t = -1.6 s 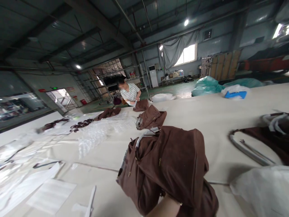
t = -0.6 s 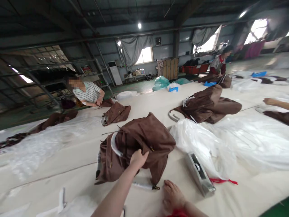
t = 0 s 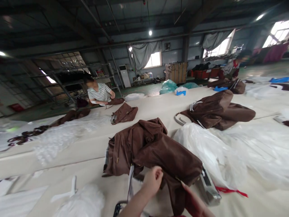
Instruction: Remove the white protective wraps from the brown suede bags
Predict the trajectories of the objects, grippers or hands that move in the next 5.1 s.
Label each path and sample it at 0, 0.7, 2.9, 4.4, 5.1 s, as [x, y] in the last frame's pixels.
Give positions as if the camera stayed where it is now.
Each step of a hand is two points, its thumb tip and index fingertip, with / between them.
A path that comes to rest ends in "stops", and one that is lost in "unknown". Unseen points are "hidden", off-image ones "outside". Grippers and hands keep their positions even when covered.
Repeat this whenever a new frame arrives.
brown suede bag: [169, 163] [172, 194] outside stops
left hand: [160, 176]/[160, 171] outside outside/[149, 209] outside outside
right hand: [183, 184]/[175, 186] [195, 202]/[197, 201] [182, 213]/[179, 195] outside/[181, 212] outside

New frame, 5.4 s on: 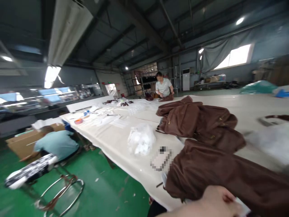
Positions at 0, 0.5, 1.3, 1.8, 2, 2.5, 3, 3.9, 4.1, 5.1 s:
small white protective wrap: [242, 207] [242, 216] [239, 210] [243, 215] [242, 214] [239, 209] [244, 210] [239, 208] [241, 207] [239, 211]
left hand: [244, 210]/[242, 208] outside/[239, 214] [239, 215]/[242, 216] [239, 208]/[242, 212] [239, 208]/[240, 212] [240, 215]/[241, 213] [241, 212]/[242, 215] [234, 207]/[240, 214] [235, 207]/[240, 213] [238, 214]/outside

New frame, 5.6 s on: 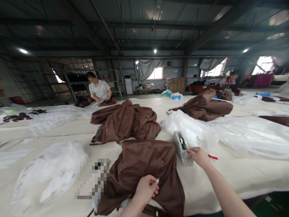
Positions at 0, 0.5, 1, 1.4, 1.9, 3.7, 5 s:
strip of clear tape: hidden [190, 157] [191, 157] [191, 160] [169, 175] hidden hidden
left hand: [159, 183]/[158, 184] [158, 183]/[157, 184] [157, 184]/[158, 185] [158, 183]/[157, 185] [155, 185]/[156, 175] [158, 190]/[161, 183] [158, 187]/[162, 186]
right hand: [189, 149]/[189, 152] [192, 157]/[192, 159] [192, 159]/[191, 162] [191, 161]/[192, 168] [169, 174]/[171, 180] unknown

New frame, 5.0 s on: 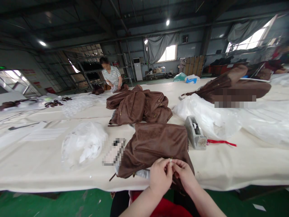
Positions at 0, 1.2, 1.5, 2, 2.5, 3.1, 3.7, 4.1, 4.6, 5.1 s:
small white protective wrap: [171, 161] [173, 161] [167, 158] [165, 157] [165, 158] [166, 156] hidden hidden hidden hidden
left hand: [169, 164]/[172, 163] [166, 161]/[170, 159] [163, 150]/[166, 149] [167, 152]/[171, 153] [166, 154]/[167, 153] [164, 152]/[162, 152] [166, 156]/[164, 154] [164, 152]/[164, 150] [148, 145]/[147, 135] [150, 146]/[149, 136]
right hand: [170, 162]/[169, 164] [171, 160]/[173, 167] [169, 161]/[167, 164] [166, 159]/[166, 163] [168, 159]/[166, 161] [172, 158]/[169, 159] [171, 154]/[171, 157] [171, 158]/[171, 160] [165, 157]/[161, 156] [172, 158]/[168, 160]

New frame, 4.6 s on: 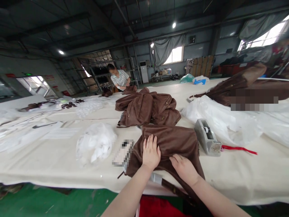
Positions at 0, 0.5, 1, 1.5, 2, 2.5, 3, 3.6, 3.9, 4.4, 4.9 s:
brown suede bag: [166, 149] [166, 149] [166, 149] [171, 147] [183, 156] [183, 155] [185, 155] [182, 150] stops
left hand: [157, 147]/[156, 137] [159, 149]/[158, 138] [133, 142]/[134, 144] [146, 144]/[146, 147] [153, 158]/[144, 148] [169, 187]/[154, 149] [170, 181]/[153, 148] [167, 161]/[151, 137] [164, 180]/[156, 146] [166, 179]/[155, 146] [147, 179]/[147, 178]
right hand: [175, 162]/[170, 160] [182, 163]/[178, 165] [187, 167]/[180, 164] [184, 169]/[183, 166] [162, 187]/[162, 181] [160, 196]/[159, 204] [158, 201]/[158, 206] [162, 196]/[165, 208] [160, 194]/[158, 195] [155, 190]/[155, 193] [162, 172]/[161, 180]

